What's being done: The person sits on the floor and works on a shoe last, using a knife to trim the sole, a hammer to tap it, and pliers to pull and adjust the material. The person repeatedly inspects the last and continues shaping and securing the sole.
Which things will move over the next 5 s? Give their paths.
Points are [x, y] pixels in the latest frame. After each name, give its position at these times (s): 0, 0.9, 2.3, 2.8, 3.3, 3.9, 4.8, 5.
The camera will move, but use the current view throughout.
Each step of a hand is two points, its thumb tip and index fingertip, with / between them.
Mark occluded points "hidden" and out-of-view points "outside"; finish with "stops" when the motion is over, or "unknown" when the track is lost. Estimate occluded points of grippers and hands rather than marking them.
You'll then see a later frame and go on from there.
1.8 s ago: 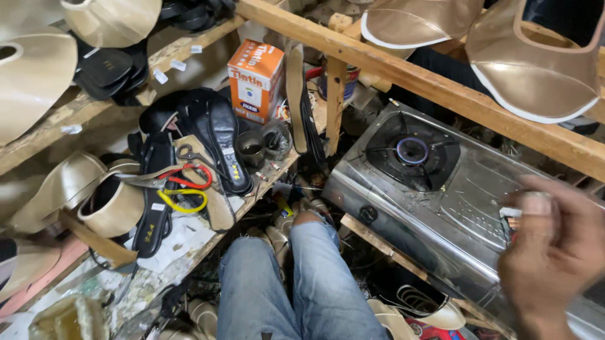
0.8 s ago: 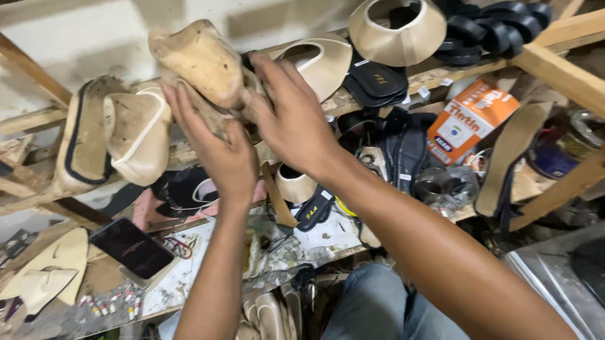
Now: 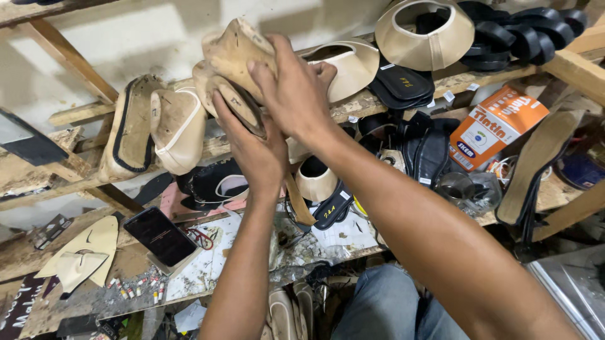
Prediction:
wooden shoe last: [240, 57] outside hidden outside outside outside stops
pale wooden shoe last: [227, 99] [240, 108] stops
red and yellow handled scissors: [378, 197] [378, 197] [392, 188] [402, 202] [402, 202] [402, 202] [397, 188] [405, 187]
black insole with gold lettering: [335, 206] [356, 192] [368, 181] [383, 223] [383, 223] [389, 187] [389, 175] [386, 180]
left hand: [268, 76]/[186, 40] [364, 219]/[359, 201] [372, 197]/[363, 178] [436, 330]/[432, 316] outside [395, 225]/[380, 201] [387, 214]/[372, 188] [405, 224]/[394, 202]
right hand: [196, 6]/outside outside [394, 198]/[407, 173] outside outside [488, 318]/[470, 305] [425, 200]/[435, 168] [427, 194]/[436, 169]

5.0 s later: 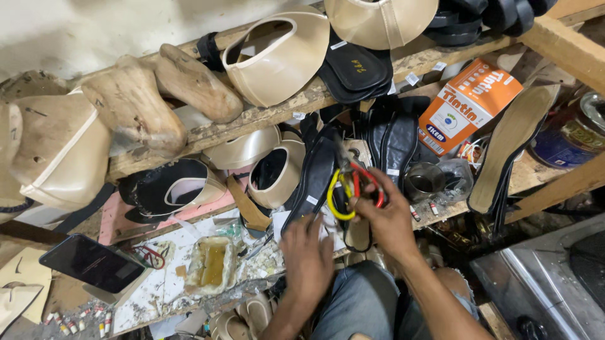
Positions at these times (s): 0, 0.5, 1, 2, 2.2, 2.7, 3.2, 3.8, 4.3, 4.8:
red and yellow handled scissors: [350, 181] [360, 151] [362, 147] [353, 161] stops
black insole with tan underside: [358, 227] [358, 227] [361, 219] [366, 205] [405, 212] [377, 317] outside outside outside outside
black insole with gold lettering: [312, 184] [312, 184] [306, 179] [323, 178] [321, 180] [303, 198] stops
left hand: [332, 238]/[320, 213] [348, 260]/[343, 227] [276, 226]/[286, 214] [314, 237]/[328, 209] [311, 236]/[327, 212] [363, 276]/[384, 272] outside/[426, 335] outside/[383, 337] outside outside/[362, 325]
right hand: [354, 202]/[366, 171] [371, 166]/[390, 135] [376, 162]/[390, 134] [368, 210]/[360, 209] [428, 197]/[394, 220] outside outside outside outside [349, 262]/[356, 231]

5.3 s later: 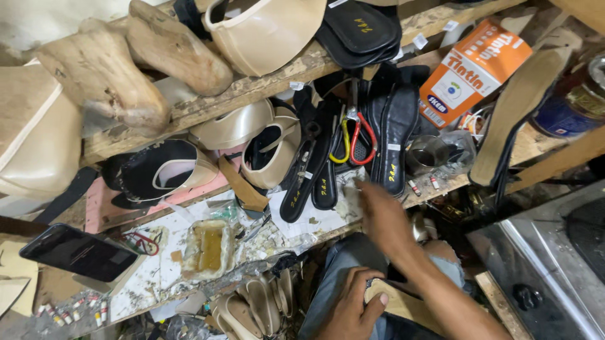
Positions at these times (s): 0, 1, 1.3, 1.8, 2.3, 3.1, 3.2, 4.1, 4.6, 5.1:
wooden shoe last: [402, 314] [414, 328] outside [406, 338] outside outside outside outside outside outside
black insole with tan underside: [405, 305] [417, 317] [434, 335] [425, 329] outside outside outside outside outside outside
left hand: [383, 295]/[378, 274] [381, 304]/[378, 283] [389, 325]/[386, 302] [382, 322]/[376, 296] outside/[381, 320] outside outside outside outside outside
right hand: [361, 206]/[353, 182] [395, 246]/[393, 239] outside/[437, 335] [408, 321]/[411, 318] outside/[424, 336] outside outside/[431, 339] outside outside outside

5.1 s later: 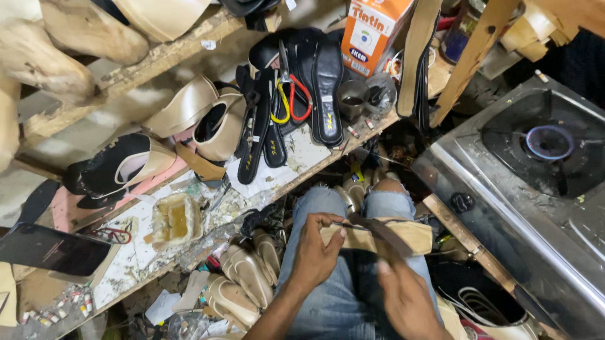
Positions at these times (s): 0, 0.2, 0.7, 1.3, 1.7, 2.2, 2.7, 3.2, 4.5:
wooden shoe last: [369, 244] [370, 243] [396, 250] [394, 220] [329, 221] [309, 217] [291, 223] [292, 205] [299, 213]
black insole with tan underside: [378, 236] [378, 236] [390, 243] [376, 218] hidden hidden hidden hidden hidden
cobbler's hammer with wooden handle: [384, 240] [394, 243] [370, 248] [325, 320] stops
left hand: [341, 233]/[327, 224] [333, 225]/[330, 218] [340, 234]/[342, 217] [404, 242]/[401, 192] [294, 185]/[333, 179] [262, 193]/[305, 178] [265, 207]/[299, 198] [269, 193]/[302, 186] [288, 197]/[314, 191]
right hand: [386, 263]/[389, 241] [388, 269]/[390, 252] [377, 283]/[381, 259] [386, 297]/[395, 270] [347, 284]/[363, 230] [326, 274]/[345, 240] [289, 136]/[284, 125] [280, 106]/[275, 99] [327, 134]/[324, 131]

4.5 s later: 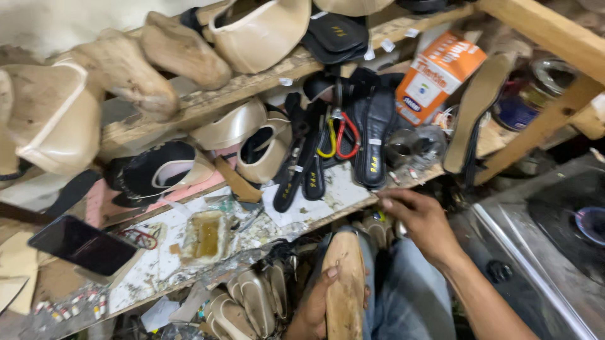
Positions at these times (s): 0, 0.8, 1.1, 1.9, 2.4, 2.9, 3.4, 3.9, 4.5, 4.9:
wooden shoe last: [344, 285] [410, 333] [405, 323] outside outside outside outside outside outside outside
black insole with tan underside: hidden [411, 326] [409, 317] outside outside outside outside outside outside outside
cobbler's hammer with wooden handle: outside outside outside outside outside [468, 323] [445, 327] outside outside outside
left hand: [337, 266]/[362, 261] outside/[459, 304] outside/[453, 296] outside outside outside outside outside outside outside
right hand: [389, 204]/[383, 198] [479, 338]/[474, 330] [466, 327]/[471, 324] outside outside outside outside outside outside outside

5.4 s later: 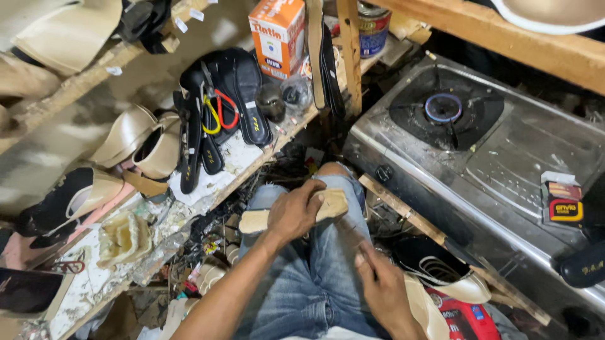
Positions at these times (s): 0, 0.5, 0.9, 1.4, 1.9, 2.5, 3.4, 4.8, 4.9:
wooden shoe last: [293, 215] [284, 206] [227, 184] [256, 201] [269, 172] [259, 184] [217, 190] [276, 192] [267, 180]
dark metal pliers: [185, 132] [185, 132] [185, 132] [185, 132] [185, 132] [185, 132] [164, 100] [354, 207] [349, 197]
black insole with tan underside: [293, 212] [283, 202] [278, 192] [273, 180] [268, 169] [260, 180] [219, 189] [279, 188] [269, 176]
cobbler's hammer with wooden handle: [354, 238] [291, 284] [284, 291] hidden hidden [270, 252] hidden [283, 255] [283, 255]
left hand: [321, 197]/[321, 186] [312, 220]/[311, 181] [189, 161]/[231, 140] [222, 179]/[269, 163] [292, 182]/[289, 160] [287, 189]/[271, 160] [254, 165]/[249, 145] [306, 202]/[297, 163] [296, 190]/[285, 155]
right hand: [363, 261]/[363, 237] [306, 298]/[304, 278] [288, 283]/[286, 250] [264, 272]/[278, 213] [307, 149]/[311, 130] [278, 258]/[282, 250] [126, 102]/[140, 86] [336, 202]/[336, 194] [325, 190]/[331, 190]

